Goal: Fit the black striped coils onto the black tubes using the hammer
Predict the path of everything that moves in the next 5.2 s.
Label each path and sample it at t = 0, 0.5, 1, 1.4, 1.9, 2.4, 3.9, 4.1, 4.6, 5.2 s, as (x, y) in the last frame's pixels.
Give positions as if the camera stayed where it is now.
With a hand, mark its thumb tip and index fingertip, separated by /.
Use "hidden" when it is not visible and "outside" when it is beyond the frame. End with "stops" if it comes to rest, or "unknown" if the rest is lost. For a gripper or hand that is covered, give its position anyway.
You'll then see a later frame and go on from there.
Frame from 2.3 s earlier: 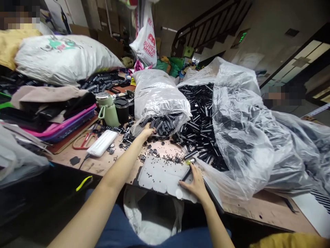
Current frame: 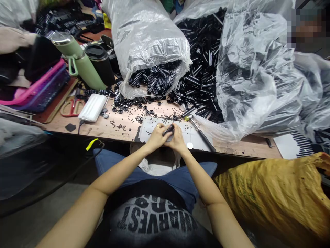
small hammer with yellow-green head: (201, 133) (194, 133) (178, 132) (176, 133) (196, 134) (196, 134) (196, 134) (196, 134) (195, 133) (167, 139)
black tube: hidden hidden hidden (187, 111) (187, 113) (178, 143) (164, 132) (169, 132) (168, 132) (162, 132)
black striped coil: hidden hidden hidden hidden hidden (150, 79) (161, 134) (168, 132) (165, 132) (160, 132)
left hand: (170, 132)/(171, 126) (163, 132)/(169, 129) (177, 145)/(172, 128) (170, 135)/(172, 128) (165, 158)/(171, 153) (155, 83)/(154, 78) (167, 122)/(170, 122) (170, 133)/(171, 125) (164, 134)/(170, 131) (169, 137)/(172, 127)
right hand: (162, 141)/(170, 122) (196, 136)/(195, 139) (185, 142)/(182, 145) (184, 140)/(185, 144) (182, 116)/(194, 106) (174, 153)/(179, 131) (159, 143)/(167, 119) (163, 140)/(170, 122) (192, 138)/(191, 142) (170, 142)/(171, 147)

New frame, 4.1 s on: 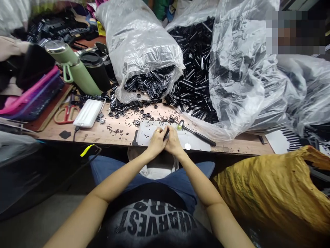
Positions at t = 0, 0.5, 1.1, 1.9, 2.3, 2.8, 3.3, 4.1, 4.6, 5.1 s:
small hammer with yellow-green head: (196, 135) (191, 134) (164, 140) (192, 132) stops
black tube: (167, 134) (166, 134) (159, 134) hidden hidden hidden hidden hidden hidden hidden
black striped coil: (165, 134) (163, 134) (157, 135) hidden hidden hidden hidden hidden hidden hidden
black tube: hidden hidden hidden hidden (184, 99) (170, 123) (177, 136) (157, 116) (129, 124) (153, 128)
black striped coil: hidden hidden hidden hidden (148, 106) (164, 121) (159, 127) (125, 117) (126, 125) (150, 130)
left hand: (167, 134)/(168, 126) (161, 136)/(167, 132) (167, 139)/(169, 129) (137, 84)/(138, 83) (151, 98)/(151, 95) (170, 127)/(167, 128) (160, 130)/(159, 122) (122, 107)/(128, 108) (126, 113)/(133, 112) (155, 115)/(157, 120)
right hand: (161, 142)/(167, 124) (190, 139)/(188, 142) (168, 144)/(169, 148) (187, 113)/(188, 113) (184, 94)/(191, 91) (170, 128)/(168, 115) (171, 144)/(178, 125) (151, 129)/(162, 99) (132, 138)/(128, 103) (153, 142)/(154, 114)

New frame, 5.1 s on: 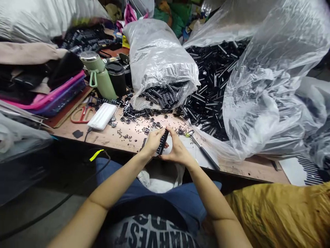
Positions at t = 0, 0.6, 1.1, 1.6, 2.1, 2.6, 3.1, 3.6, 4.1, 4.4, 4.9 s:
small hammer with yellow-green head: (203, 150) (203, 150) (203, 150) (203, 150) (203, 150) (202, 158) (178, 160) (196, 147) (197, 151) stops
black tube: (164, 141) (171, 145) (174, 146) (173, 147) (177, 146) (177, 146) (175, 146) (170, 172) hidden hidden hidden
black striped coil: (161, 143) (169, 146) (171, 147) (171, 147) (175, 145) (174, 146) (173, 147) (169, 172) hidden hidden hidden
black tube: hidden hidden hidden hidden hidden hidden hidden hidden hidden (192, 116) (178, 138)
black striped coil: hidden hidden hidden hidden hidden hidden hidden hidden hidden (162, 104) (171, 131)
left hand: (167, 128)/(167, 132) (176, 133)/(175, 139) (177, 135)/(178, 140) (179, 136)/(178, 142) (176, 150)/(180, 141) (172, 150)/(179, 147) (181, 160)/(180, 147) (177, 142)/(177, 136) (157, 100)/(158, 102) (165, 108)/(166, 105) (178, 133)/(174, 133)
right hand: (161, 155)/(167, 127) (166, 158)/(173, 133) (168, 158)/(175, 133) (167, 159)/(176, 135) (171, 154)/(179, 137) (200, 160)/(197, 164) (180, 163)/(179, 169) (196, 150)/(197, 155) (197, 132)/(197, 131) (192, 115)/(191, 115) (172, 149)/(179, 126)

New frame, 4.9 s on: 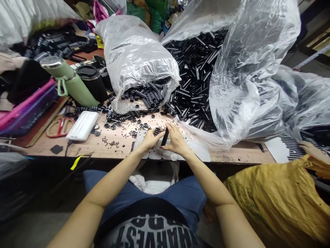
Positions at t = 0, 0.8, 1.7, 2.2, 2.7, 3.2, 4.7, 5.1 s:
small hammer with yellow-green head: (185, 147) (185, 147) (185, 147) (185, 147) (185, 147) (185, 147) (172, 157) (185, 146)
black tube: (165, 136) (170, 150) (151, 145) (144, 143) (162, 142) (169, 139) (160, 145) (167, 146)
black striped coil: (157, 131) (151, 142) (146, 143) (142, 145) (160, 141) (167, 139) (157, 145) (165, 145)
left hand: (164, 132)/(161, 132) (151, 144)/(150, 139) (148, 130)/(152, 128) (145, 131)/(150, 135) (92, 121)/(70, 105) (164, 145)/(163, 140) (171, 160)/(169, 144) (163, 151)/(169, 146)
right hand: (161, 149)/(165, 125) (164, 161)/(172, 138) (146, 159)/(152, 128) (141, 156)/(144, 130) (155, 148)/(164, 130) (163, 145)/(168, 132) (173, 164)/(174, 165) (186, 153)/(189, 156)

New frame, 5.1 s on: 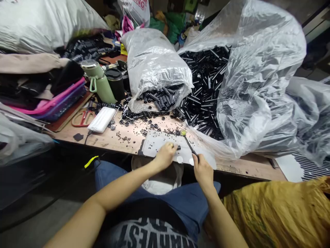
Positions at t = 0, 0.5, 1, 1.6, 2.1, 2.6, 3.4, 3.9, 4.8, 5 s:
small hammer with yellow-green head: (192, 149) (199, 151) (199, 151) (199, 151) (199, 151) (199, 151) (199, 151) (199, 151) (198, 151) (192, 160)
black striped coil: hidden hidden hidden (160, 137) (160, 136) (159, 138) (166, 143) (168, 151) (172, 147) (173, 147)
black tube: hidden hidden hidden hidden (185, 113) (171, 153) (173, 149) (171, 149) (175, 147) (176, 147)
left hand: (170, 152)/(177, 148) (154, 103)/(151, 101) unknown
right hand: (193, 156)/(195, 160) (190, 152)/(194, 148) (191, 151)/(191, 150) (191, 132)/(190, 130) (186, 118)/(185, 118) (168, 163)/(175, 140) (168, 161)/(178, 134) (164, 164)/(174, 136) (200, 155)/(199, 159) (194, 164)/(193, 168)

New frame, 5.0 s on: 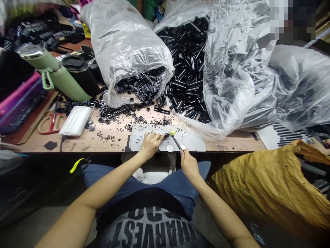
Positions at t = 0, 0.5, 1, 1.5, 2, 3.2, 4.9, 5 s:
small hammer with yellow-green head: (180, 147) (170, 146) (185, 137) (186, 139) (186, 139) (186, 139) (182, 135) (183, 133)
black striped coil: hidden hidden hidden (138, 98) (154, 123) (160, 134) hidden hidden
black tube: hidden hidden (163, 112) (163, 113) (159, 132) (163, 133) hidden hidden
left hand: (159, 141)/(164, 135) (164, 141)/(165, 135) (140, 94)/(136, 92) (144, 101)/(143, 98) (159, 123)/(158, 123) (163, 134)/(164, 129) unknown
right hand: (183, 151)/(183, 154) (173, 150)/(174, 153) (184, 138)/(187, 138) (167, 108)/(165, 108) (158, 143)/(159, 117) (156, 145)/(162, 126) (181, 135)/(184, 136) (180, 133)/(183, 133)

